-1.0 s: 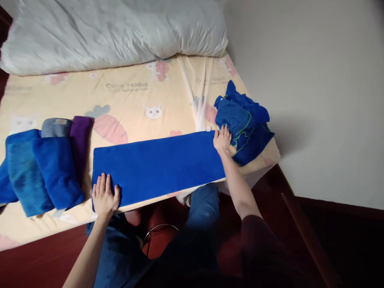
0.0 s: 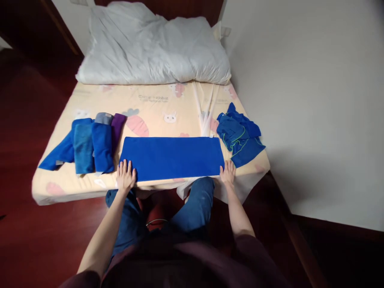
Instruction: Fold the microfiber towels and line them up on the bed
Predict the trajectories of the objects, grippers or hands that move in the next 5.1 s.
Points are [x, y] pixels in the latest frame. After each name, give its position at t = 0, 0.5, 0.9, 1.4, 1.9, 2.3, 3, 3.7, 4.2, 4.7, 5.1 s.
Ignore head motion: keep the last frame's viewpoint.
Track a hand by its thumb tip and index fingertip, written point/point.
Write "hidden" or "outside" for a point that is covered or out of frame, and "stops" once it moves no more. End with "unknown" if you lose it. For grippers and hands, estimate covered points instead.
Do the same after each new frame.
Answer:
royal blue microfiber towel: [173, 158] [173, 158] [173, 158] [173, 158] [173, 158] [176, 159] [176, 157] [180, 155] [187, 138] [171, 130] [159, 189]
left hand: [135, 171]/[130, 161] [126, 206]/[122, 197] [126, 206]/[123, 197] [126, 206]/[123, 196] [161, 155]/[164, 153] [174, 141]/[177, 138] [177, 135]/[177, 133] [176, 127]/[179, 125] [149, 88]/[146, 87] [92, 72]/[92, 68] [45, 197]/[63, 171]
right hand: [222, 166]/[226, 160] [199, 197]/[199, 188] [171, 191]/[172, 181] [174, 182]/[175, 176] [177, 181]/[177, 178] [178, 179]/[177, 178] [178, 179]/[179, 179] [187, 180]/[187, 178] [241, 133]/[242, 126] [244, 108]/[247, 101] [243, 183]/[238, 163]

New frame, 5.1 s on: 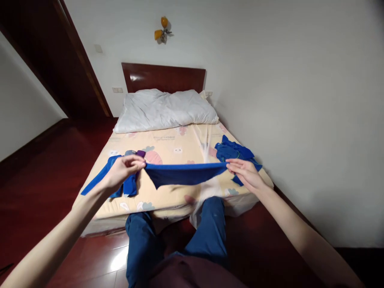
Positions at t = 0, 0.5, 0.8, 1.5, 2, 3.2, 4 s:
royal blue microfiber towel: [185, 174] [179, 188] [174, 148] [173, 178] [173, 181] [173, 187] [174, 186]
left hand: [150, 164]/[145, 163] [151, 158]/[147, 158] [150, 135]/[147, 132] [154, 197]/[152, 197] [154, 200]/[151, 203] [156, 166]/[156, 166] [156, 167]/[158, 167]
right hand: [227, 165]/[226, 161] [208, 157]/[209, 154] [201, 139]/[204, 138] [191, 193]/[193, 193] [194, 197]/[195, 196] [183, 165]/[184, 167] [183, 164]/[184, 163]

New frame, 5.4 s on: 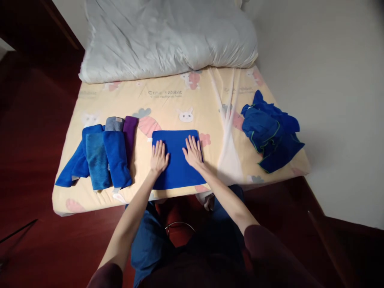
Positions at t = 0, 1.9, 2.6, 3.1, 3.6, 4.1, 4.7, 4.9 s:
left hand: [169, 155]/[164, 144] [156, 189]/[153, 193] [154, 199]/[156, 192] [152, 201]/[160, 192] [151, 199]/[159, 190] [153, 192]/[153, 191] [152, 189]/[152, 190] [151, 188]/[151, 189]
right hand: [184, 149]/[187, 139] [205, 183]/[210, 184] [208, 191]/[205, 188] [208, 192]/[201, 186] [210, 191]/[202, 184] [207, 184]/[208, 187] [207, 178]/[205, 181] [206, 176]/[205, 178]

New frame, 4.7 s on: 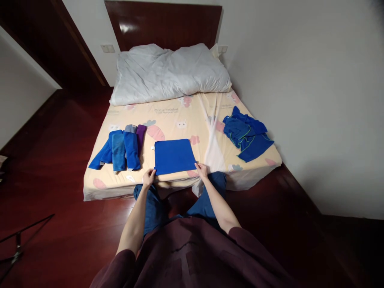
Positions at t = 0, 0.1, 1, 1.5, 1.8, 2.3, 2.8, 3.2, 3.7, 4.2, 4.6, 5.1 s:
left hand: [155, 169]/[155, 172] [155, 169]/[155, 171] [161, 174]/[162, 170] [163, 175]/[167, 167] [161, 173]/[166, 165] [155, 184]/[162, 175] [154, 181]/[158, 173] [154, 175]/[157, 173] [154, 174]/[155, 173] [153, 172]/[153, 176] [153, 173]/[151, 172] [161, 177]/[164, 169]
right hand: [195, 162]/[195, 167] [195, 161]/[195, 165] [193, 167]/[191, 164] [188, 171]/[186, 163] [189, 170]/[186, 162] [195, 177]/[187, 172] [197, 176]/[190, 169] [198, 175]/[191, 168] [196, 173]/[193, 169] [194, 168]/[195, 166] [195, 171]/[197, 166] [189, 175]/[184, 168]

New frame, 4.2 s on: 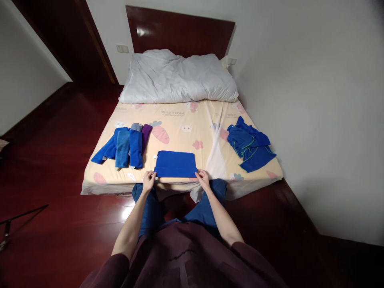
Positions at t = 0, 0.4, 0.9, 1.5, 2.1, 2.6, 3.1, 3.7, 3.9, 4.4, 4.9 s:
royal blue microfiber towel: [176, 164] [176, 165] [176, 164] [176, 164] [176, 169] [176, 169] [176, 170] [176, 170] [176, 170] [176, 176] [176, 173]
left hand: [156, 172]/[155, 176] [155, 173]/[154, 171] [163, 178]/[167, 170] [160, 176]/[167, 169] [154, 184]/[164, 174] [157, 171]/[155, 166] [157, 172]/[155, 169] [163, 180]/[168, 171] [160, 177]/[168, 169] [157, 184]/[165, 176] [157, 173]/[156, 167]
right hand: [196, 173]/[197, 170] [197, 175]/[199, 171] [191, 178]/[187, 172] [191, 176]/[187, 169] [197, 182]/[190, 174] [196, 171]/[196, 171] [195, 172]/[197, 169] [191, 178]/[187, 170] [191, 177]/[186, 169] [196, 184]/[188, 178] [195, 174]/[194, 171]

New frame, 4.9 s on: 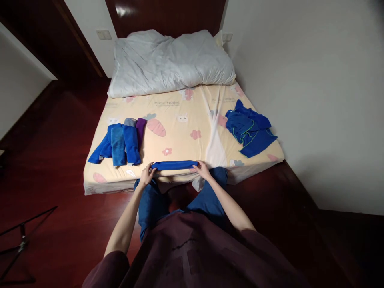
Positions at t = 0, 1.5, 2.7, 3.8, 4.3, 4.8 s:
royal blue microfiber towel: [175, 166] [173, 162] [173, 161] [100, 162] [93, 157] [103, 151]
left hand: [155, 168]/[154, 162] [157, 174]/[154, 165] [159, 158]/[156, 162] [77, 154]/[80, 150] [72, 146]/[75, 143] [80, 141]/[69, 133]
right hand: [194, 165]/[193, 162] [190, 165]/[187, 158] [191, 166]/[187, 159] [114, 178]/[118, 172] [103, 171]/[108, 165] [104, 171]/[112, 158]

